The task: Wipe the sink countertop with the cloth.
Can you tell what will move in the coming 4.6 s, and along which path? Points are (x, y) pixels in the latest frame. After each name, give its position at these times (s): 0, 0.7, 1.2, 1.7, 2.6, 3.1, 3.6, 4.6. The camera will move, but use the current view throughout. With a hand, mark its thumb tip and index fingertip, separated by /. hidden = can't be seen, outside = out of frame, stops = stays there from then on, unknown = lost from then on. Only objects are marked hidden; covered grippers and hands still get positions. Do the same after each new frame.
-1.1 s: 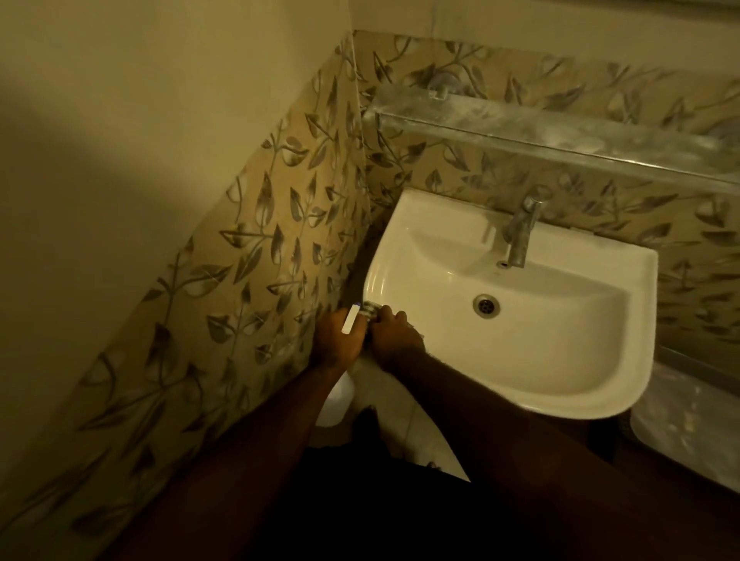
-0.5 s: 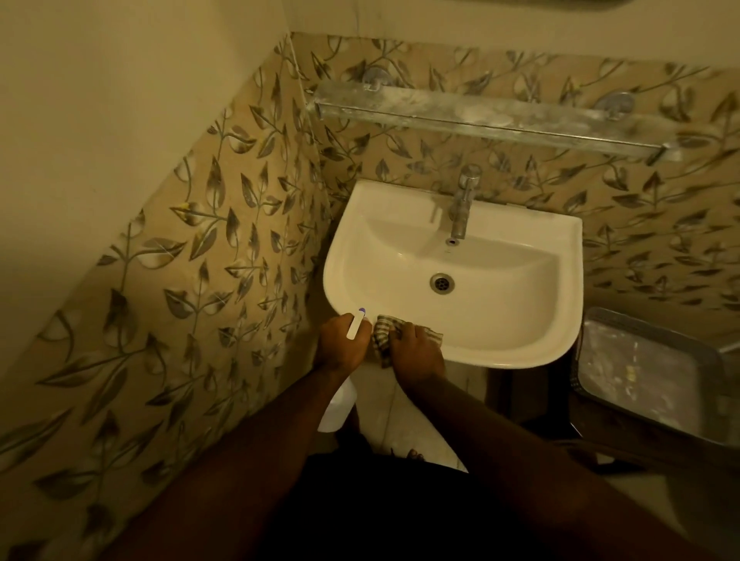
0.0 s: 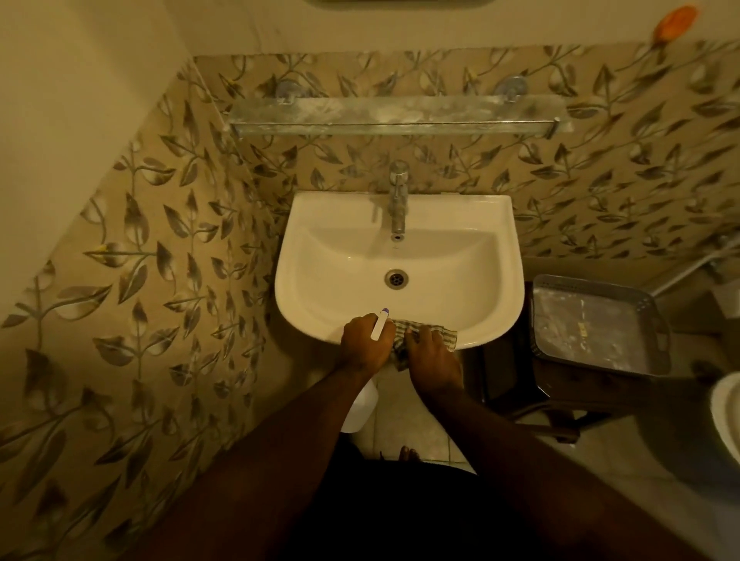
white spray bottle with blue nozzle: (378, 327) (431, 298) (429, 260) (430, 231) (398, 236) (388, 238) (379, 231) (541, 221)
checkered cloth: (419, 335) (476, 313) (487, 281) (490, 230) (437, 205) (431, 209) (434, 221) (583, 277)
left hand: (388, 320)/(382, 335) (440, 291)/(432, 308) (439, 253)/(433, 270) (438, 226)/(430, 238) (407, 226)/(404, 240) (396, 232)/(394, 246) (387, 222)/(384, 240) (559, 213)/(549, 228)
right hand: (413, 358)/(413, 334) (479, 333)/(491, 302) (491, 289)/(503, 266) (489, 236)/(491, 227) (421, 227)/(419, 197) (413, 221)/(413, 222) (432, 224)/(431, 213) (584, 269)/(573, 266)

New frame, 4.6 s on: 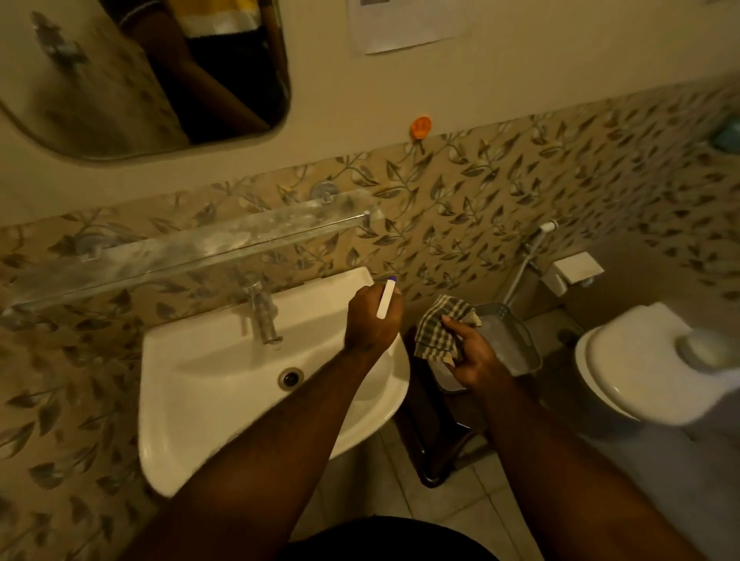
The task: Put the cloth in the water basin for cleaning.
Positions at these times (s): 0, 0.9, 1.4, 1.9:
white spray bottle with blue nozzle: (385, 301) (453, 288) (457, 312) (461, 322)
checkered cloth: (441, 329) (511, 336) (487, 338) (493, 345)
left hand: (396, 291)/(394, 304) (466, 283)/(456, 281) (472, 310)/(455, 307) (476, 322)/(456, 309)
right hand: (438, 323)/(431, 321) (511, 344)/(514, 339) (488, 340)/(489, 342) (491, 362)/(486, 351)

